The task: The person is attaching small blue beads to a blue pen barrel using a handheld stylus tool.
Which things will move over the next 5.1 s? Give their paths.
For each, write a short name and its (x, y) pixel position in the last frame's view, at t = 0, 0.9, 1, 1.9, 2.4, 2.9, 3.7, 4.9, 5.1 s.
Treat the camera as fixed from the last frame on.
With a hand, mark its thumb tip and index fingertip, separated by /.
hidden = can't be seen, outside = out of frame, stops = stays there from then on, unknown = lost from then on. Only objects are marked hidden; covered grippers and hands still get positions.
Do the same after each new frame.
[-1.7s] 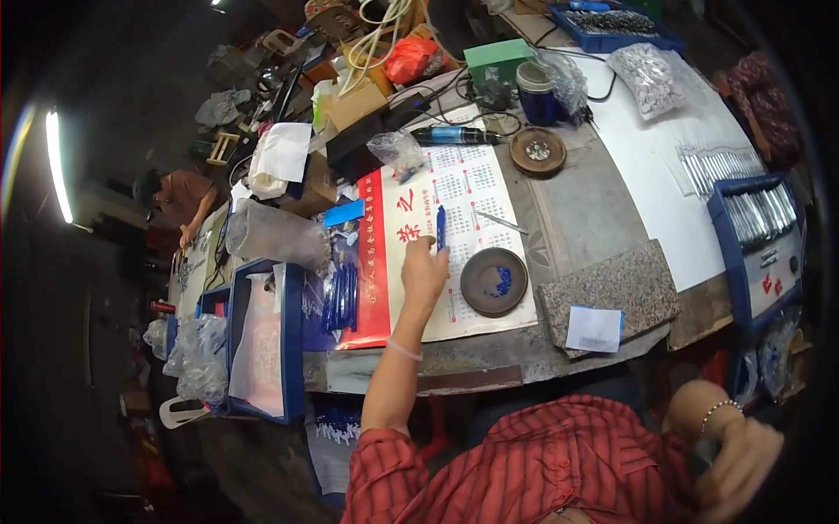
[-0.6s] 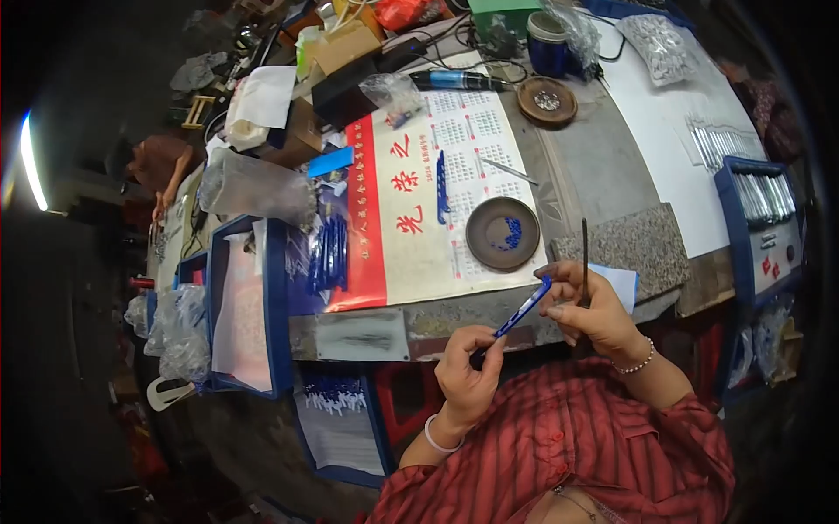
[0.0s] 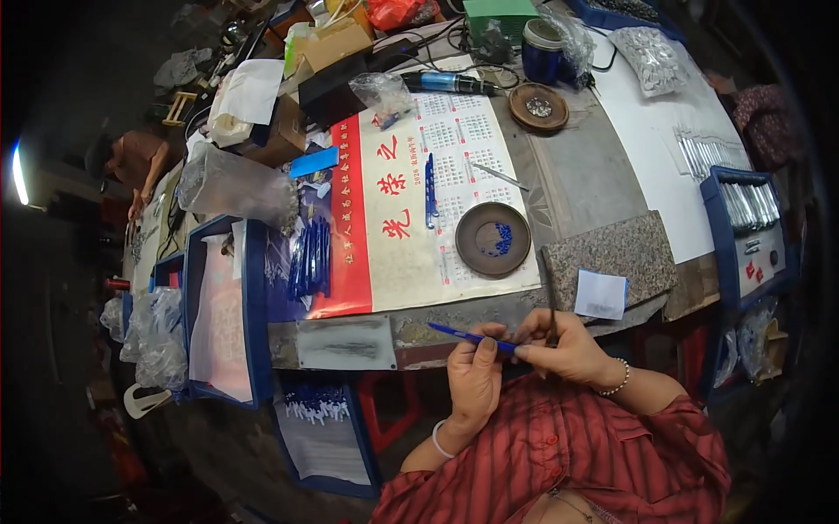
blue pen barrel: (475, 339) (466, 349) (466, 348) (548, 337) (556, 338) (557, 338) (565, 337) (585, 294) (587, 297)
metal stylus tool: (551, 308) (471, 234) (473, 226) (618, 285) (627, 289) (621, 290) (622, 291) (621, 325) (616, 327)
left hand: (486, 343)/(492, 331) (477, 360)/(488, 344) (479, 361)/(489, 345) (552, 362)/(555, 342) (560, 362)/(564, 345) (559, 363)/(564, 344) (562, 359)/(571, 352) (574, 339)/(576, 328) (576, 342)/(578, 329)
right hand: (523, 350)/(520, 340) (497, 245)/(495, 236) (499, 248)/(499, 238) (618, 305)/(610, 302) (621, 303)/(615, 296) (626, 297)/(616, 299) (621, 308)/(613, 302) (594, 334)/(597, 315) (591, 335)/(594, 316)

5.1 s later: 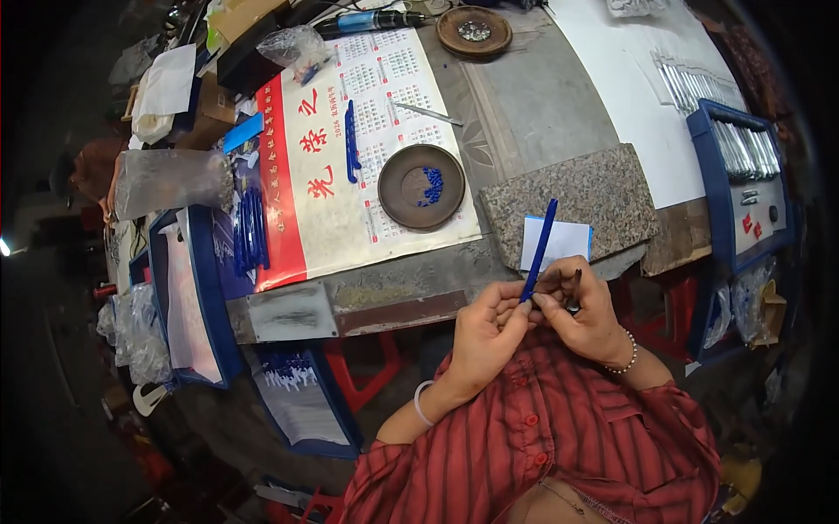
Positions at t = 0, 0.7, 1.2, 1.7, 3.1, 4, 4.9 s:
blue pen barrel: (539, 252) (549, 268) (563, 276) (546, 271) (557, 291) (557, 287) (579, 306)
metal stylus tool: (575, 290) (579, 290) (583, 315) (574, 278) (583, 280) (568, 305) (617, 271)
left hand: (527, 305)/(530, 289) (531, 319)/(527, 301) (535, 325)/(532, 305) (530, 317)/(527, 303) (562, 290)/(573, 291) (561, 289)/(573, 298) (569, 316)/(579, 337)
right hand: (544, 298)/(547, 276) (543, 312)/(551, 283) (552, 318)/(556, 307) (546, 307)/(546, 300) (605, 300)/(593, 278) (583, 293)/(563, 259) (581, 307)/(575, 306)

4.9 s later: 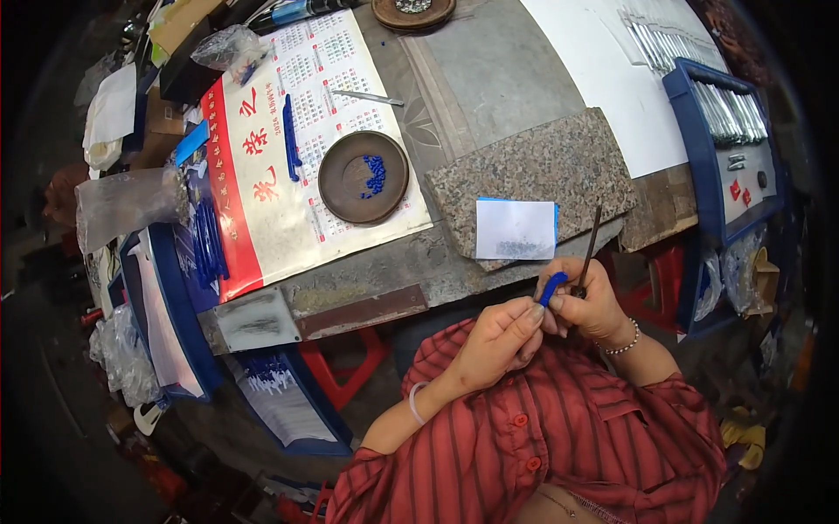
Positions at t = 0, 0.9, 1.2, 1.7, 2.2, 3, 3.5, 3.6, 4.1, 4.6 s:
blue pen barrel: (547, 295) (526, 263) (522, 258) (536, 296) (540, 312) (524, 260) (523, 255) (524, 250) (528, 254) (527, 256)
metal stylus tool: (589, 254) (542, 303) (542, 284) (584, 253) (587, 267) (546, 287) (544, 272) (557, 262) (597, 267) (576, 261)
left hand: (536, 307)/(550, 328) (526, 278)/(536, 293) (523, 271)/(538, 284) (525, 293)/(540, 317) (531, 310)/(541, 337) (524, 273)/(536, 283) (520, 267)/(537, 287) (517, 263)/(539, 279) (527, 273)/(535, 272) (527, 270)/(538, 277)
right hand: (549, 296)/(543, 295) (559, 278)/(533, 246) (558, 269)/(535, 242) (550, 289)/(536, 284) (548, 304)/(543, 305) (561, 273)/(537, 241) (559, 269)/(535, 239) (567, 265)/(547, 239) (584, 260)/(566, 236) (553, 254)/(542, 242)

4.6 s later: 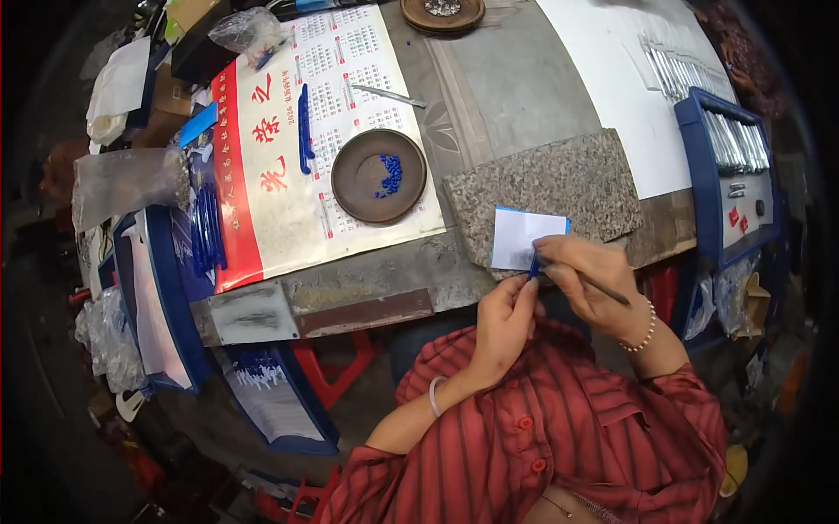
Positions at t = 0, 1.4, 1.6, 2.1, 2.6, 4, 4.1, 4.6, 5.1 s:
blue pen barrel: (534, 270) (523, 340) (521, 342) (516, 334) (526, 301) hidden hidden hidden hidden
blue pen barrel: (303, 134) (303, 134) (303, 134) (303, 134) (303, 134) (303, 134) (303, 134) (298, 123) (294, 225)
metal stylus tool: (583, 278) (579, 263) (568, 259) (558, 246) (579, 234) (447, 320) (444, 319) (483, 330) (506, 289)
left hand: (531, 283)/(540, 290) (529, 319)/(540, 313) (523, 314)/(540, 317) (515, 307)/(540, 313) (525, 313)/(517, 299) (196, 213)/(188, 212) (230, 188)/(225, 184) (310, 135)/(300, 143) (312, 225)/(312, 215)
right hand: (562, 270)/(552, 257) (550, 287)/(539, 297) (541, 285)/(533, 296) (530, 281)/(523, 290) (545, 267)/(531, 271) (438, 350)/(436, 333) (439, 351)/(436, 333) (473, 358)/(470, 337) (489, 321)/(480, 302)

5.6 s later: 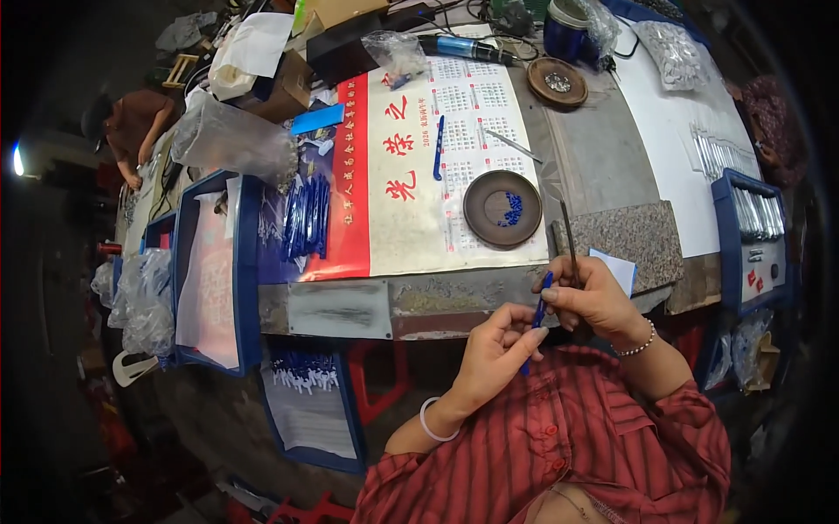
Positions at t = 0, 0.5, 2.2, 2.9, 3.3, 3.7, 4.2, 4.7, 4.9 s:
blue pen barrel: (536, 321) (504, 311) (581, 303) (599, 301) (603, 300) (604, 291) (612, 286) (618, 294) (620, 296)
metal stylus tool: (573, 255) (523, 184) (630, 274) (642, 284) (646, 281) (645, 286) (625, 322) (636, 315) (627, 330)
small blue bead: hidden hidden (611, 305) (630, 317) (645, 312) (609, 317) hidden hidden hidden
left hand: (538, 333)/(537, 321) (505, 336)/(512, 331) (572, 332)/(578, 326) (588, 338)/(592, 321) (591, 338)/(595, 322) (590, 335)/(593, 320) (589, 336)/(591, 311) (588, 341)/(593, 315) (591, 341)/(598, 317)
right hand: (548, 294)/(540, 285) (536, 210)/(535, 201) (619, 303)/(613, 298) (634, 314)/(626, 298) (649, 311)/(637, 291) (617, 320)/(615, 301) (603, 329)/(610, 307) (605, 332)/(617, 312) (606, 338)/(612, 329)

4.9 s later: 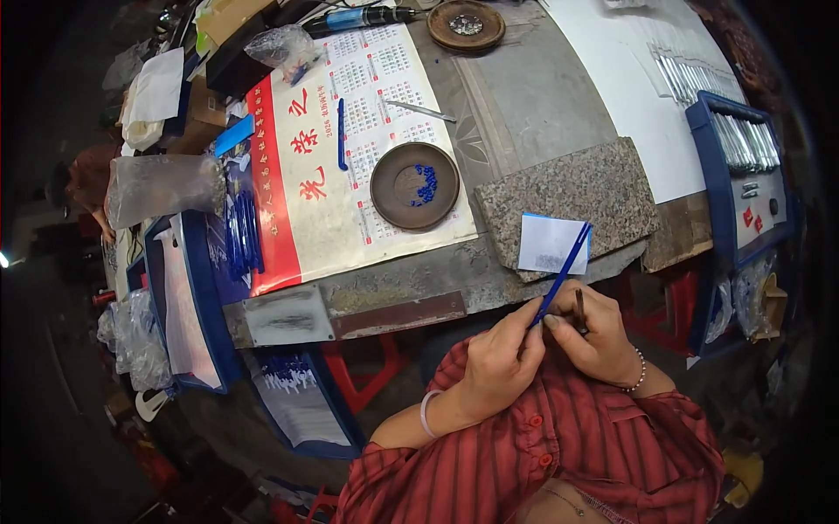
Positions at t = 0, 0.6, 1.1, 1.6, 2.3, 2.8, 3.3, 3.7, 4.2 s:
blue pen barrel: (562, 272) (564, 273) (579, 271) (557, 290) (555, 274) (555, 273) (575, 298) (581, 303) (556, 272)
metal stylus tool: (579, 309) (567, 313) (629, 226) (589, 365) (563, 300) (575, 282) (617, 264) (618, 267) (612, 275)
left hand: (535, 325)/(537, 298) (531, 329)/(535, 303) (546, 318)/(551, 291) (555, 288)/(572, 287) (555, 288)/(564, 304) (550, 286)/(563, 302) (566, 312)/(579, 327) (570, 317)/(580, 335) (553, 290)/(562, 293)
right hand: (553, 321)/(559, 310) (551, 323)/(552, 315) (591, 258)/(580, 244) (577, 330)/(570, 321) (586, 289)/(563, 256) (588, 286)/(573, 256) (580, 301)/(575, 298) (583, 302)/(580, 302) (593, 279)/(586, 259)

